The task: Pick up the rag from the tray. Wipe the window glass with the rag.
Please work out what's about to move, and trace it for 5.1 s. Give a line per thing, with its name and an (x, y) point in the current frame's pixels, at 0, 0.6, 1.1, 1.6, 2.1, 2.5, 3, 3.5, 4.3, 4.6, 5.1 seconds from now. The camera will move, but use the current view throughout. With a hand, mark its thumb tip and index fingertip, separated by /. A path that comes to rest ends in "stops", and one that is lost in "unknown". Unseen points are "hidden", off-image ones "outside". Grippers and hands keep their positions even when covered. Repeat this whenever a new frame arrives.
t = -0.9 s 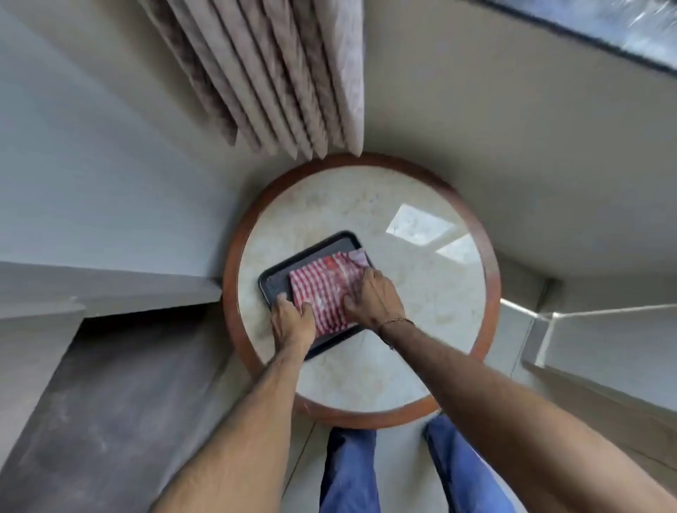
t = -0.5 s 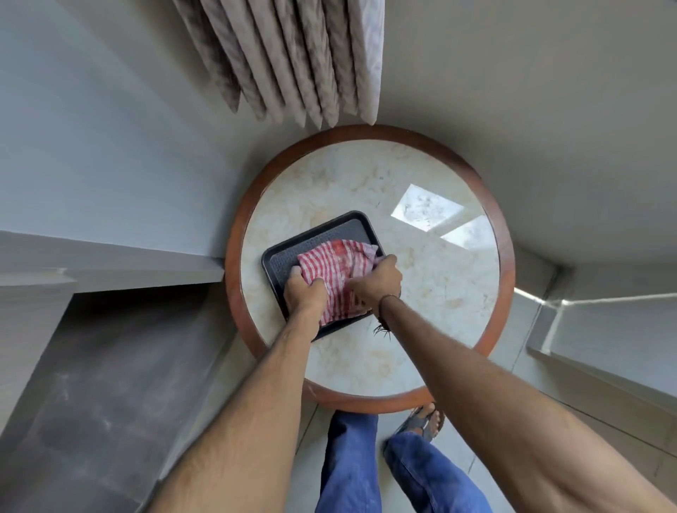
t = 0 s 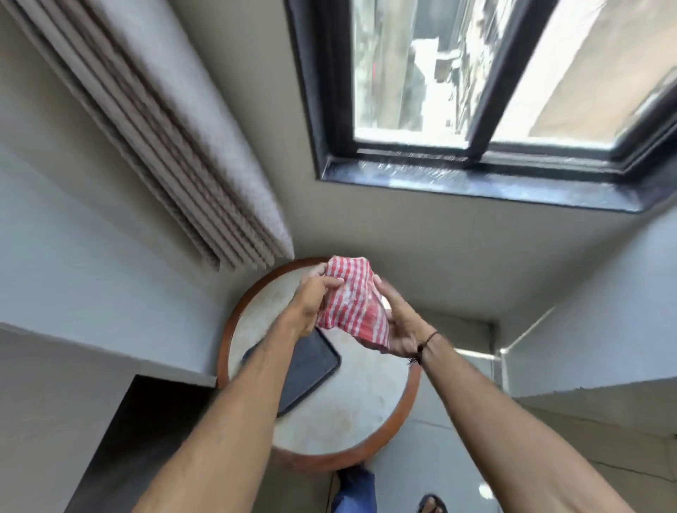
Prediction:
red and white checkered rag: (352, 300) outside outside outside outside outside outside outside outside outside outside
left hand: (341, 284)/(348, 272) outside outside outside outside outside outside unknown
right hand: (366, 282)/(350, 305) outside outside outside outside outside outside unknown

